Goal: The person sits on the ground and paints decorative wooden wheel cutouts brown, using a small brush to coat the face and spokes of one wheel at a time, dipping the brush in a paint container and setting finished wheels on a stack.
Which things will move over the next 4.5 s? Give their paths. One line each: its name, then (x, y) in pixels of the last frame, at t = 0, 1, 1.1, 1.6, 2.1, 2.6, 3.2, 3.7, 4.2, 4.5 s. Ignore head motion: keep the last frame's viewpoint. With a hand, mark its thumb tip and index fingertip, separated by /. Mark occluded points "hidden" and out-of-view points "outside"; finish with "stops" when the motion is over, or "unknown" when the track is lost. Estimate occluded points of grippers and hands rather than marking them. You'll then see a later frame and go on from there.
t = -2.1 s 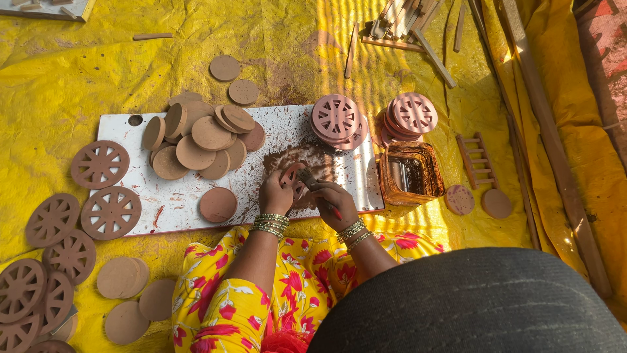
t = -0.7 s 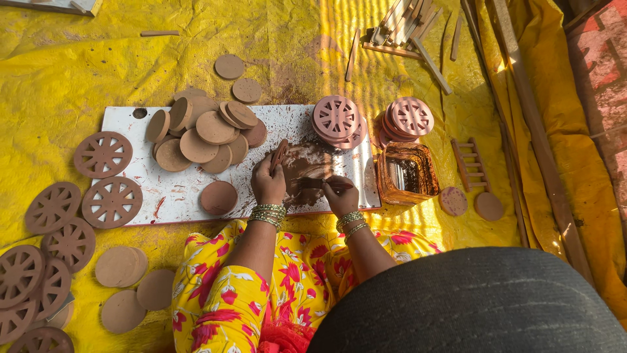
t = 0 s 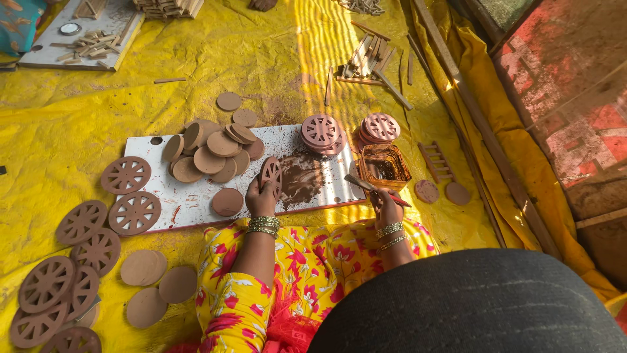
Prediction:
brown spoked wooden wheel: (270, 177) (286, 184) (289, 187) (287, 196) (285, 193) (275, 194) (278, 193) stops
red-handled paintbrush: (377, 190) (405, 180) (399, 179) (392, 189) (387, 181) (405, 196) (415, 200) (425, 198) (441, 208) (443, 209)
left hand: (270, 176)/(269, 165) (284, 189)/(282, 185) (286, 190)/(284, 184) (283, 199)/(282, 191) (283, 197)/(281, 189) (271, 184)/(274, 182) (272, 185)/(275, 183) (273, 188)/(277, 188) stops
right hand: (379, 181)/(382, 182) (404, 174)/(410, 172) (400, 175)/(403, 174) (386, 186)/(388, 187) (383, 180)/(385, 178) (402, 204)/(403, 198) (417, 209)/(419, 203) (438, 196)/(439, 197) (453, 209)/(454, 210) (455, 209)/(456, 211)

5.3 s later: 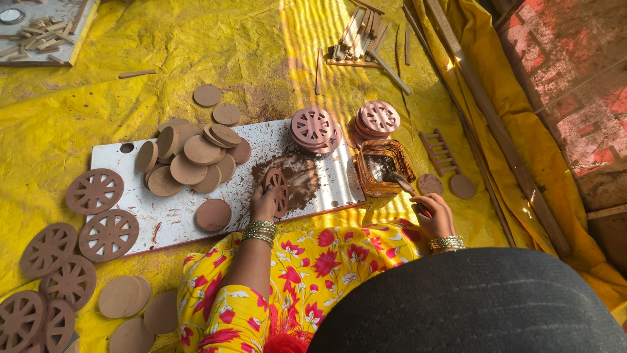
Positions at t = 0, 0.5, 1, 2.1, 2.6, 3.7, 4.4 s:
red-handled paintbrush: (411, 194) (419, 196) (427, 190) (396, 146) (311, 192) (301, 194) (295, 199)
left hand: (271, 182)/(274, 180) (275, 180)/(277, 176) (277, 181)/(280, 179) (271, 192)/(270, 188) (267, 198)/(264, 194) (274, 198)/(271, 195) (269, 195)/(266, 194)
right hand: (413, 207)/(413, 199) (427, 210)/(422, 202) (431, 197)/(432, 192) (430, 160)/(415, 163) (321, 185)/(315, 186) (306, 202)/(305, 195) (301, 210)/(298, 202)

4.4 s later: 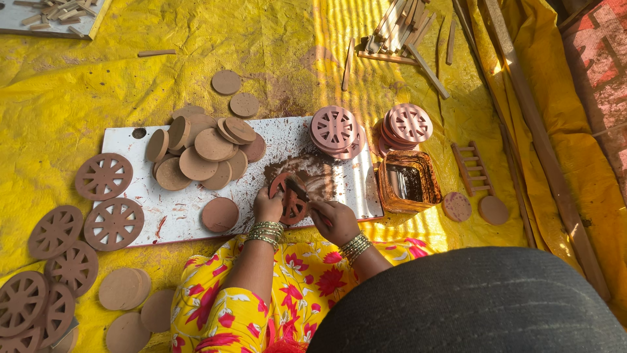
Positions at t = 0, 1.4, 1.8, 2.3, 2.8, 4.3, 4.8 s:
red-handled paintbrush: (308, 201) (319, 195) (324, 196) (323, 194) (334, 191) (322, 195) (314, 201)
right hand: (313, 213)/(311, 204) (322, 205)/(321, 199) (328, 204)/(326, 197) (332, 195)/(329, 192) (340, 191)/(336, 192) (327, 205)/(323, 197) (319, 208)/(316, 199)

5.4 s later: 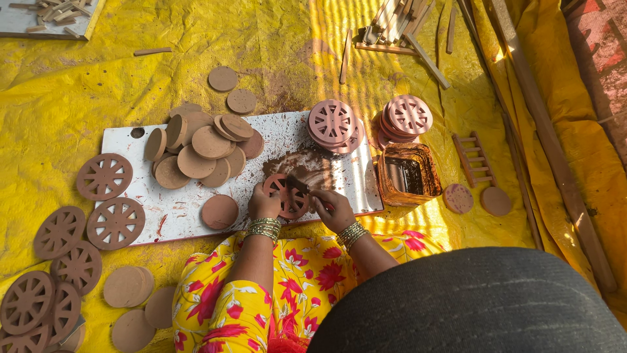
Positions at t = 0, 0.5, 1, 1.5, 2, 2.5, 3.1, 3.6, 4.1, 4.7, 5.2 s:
red-handled paintbrush: (311, 193) (310, 194) (314, 195) (317, 195) (320, 191) (319, 196) (316, 198) (323, 194) (328, 193) (324, 196) (322, 196)
right hand: (312, 199)/(310, 191) (312, 200)/(309, 191) (316, 201)/(313, 193) (320, 201)/(316, 193) (323, 196)/(321, 190) (321, 203)/(319, 194) (316, 202)/(319, 201) (321, 200)/(323, 197) (330, 199)/(329, 193) (326, 198)/(326, 194) (324, 194)/(323, 193)

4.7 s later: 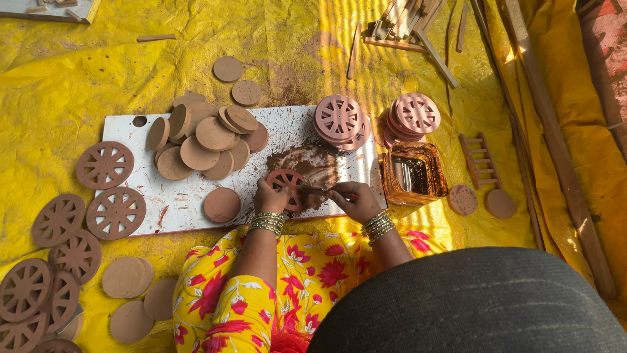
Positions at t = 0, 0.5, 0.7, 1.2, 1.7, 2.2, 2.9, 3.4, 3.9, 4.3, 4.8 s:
brown spoked wooden wheel: (287, 190) (288, 191) (288, 191) (289, 191) (279, 181) (282, 181) (283, 182) (284, 182) (284, 174) (289, 172) (295, 175)
red-handled paintbrush: (326, 192) (325, 192) (325, 192) (330, 183) (300, 213) (316, 198) (317, 194) (324, 189) (318, 195) (320, 198) (313, 202)
left hand: (287, 188)/(265, 180) (285, 190)/(266, 175) (285, 192)/(264, 175) (285, 193)/(265, 182) (270, 184)/(255, 178) (271, 183)/(258, 176) (273, 185)/(260, 179) (273, 185)/(262, 181) (275, 181)/(266, 174) (283, 179)/(274, 168) (288, 181)/(285, 169)
right hand: (329, 194)/(329, 190) (326, 190)/(326, 189) (328, 188)/(326, 187) (330, 184)/(331, 181) (298, 225)/(299, 220) (321, 201)/(319, 196) (321, 197)/(320, 192) (327, 192)/(327, 191) (322, 199)/(323, 196) (323, 204)/(321, 198) (315, 207)/(313, 202)

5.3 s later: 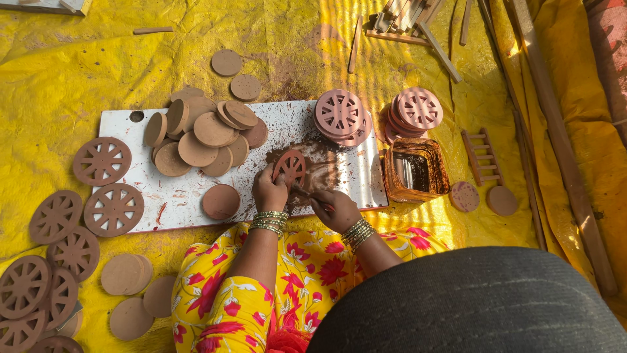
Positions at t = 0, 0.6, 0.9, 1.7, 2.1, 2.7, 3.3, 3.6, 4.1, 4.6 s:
brown spoked wooden wheel: (289, 172) (281, 180) (279, 183) (280, 183) (283, 183) stops
left hand: (282, 176)/(276, 165) (270, 177)/(264, 170) (269, 180)/(262, 179) (268, 181)/(261, 178) (269, 182)/(261, 176) (274, 177)/(268, 174) (272, 175)/(264, 176) (274, 177)/(267, 169) stops
right hand: (313, 203)/(313, 198) (319, 197)/(317, 192) (314, 191)/(313, 189) (311, 197)/(311, 194) (317, 196)/(317, 184) (318, 202)/(317, 194) (322, 200)/(320, 196) (319, 193)/(316, 188) (314, 198)/(311, 194) (313, 200)/(311, 195)

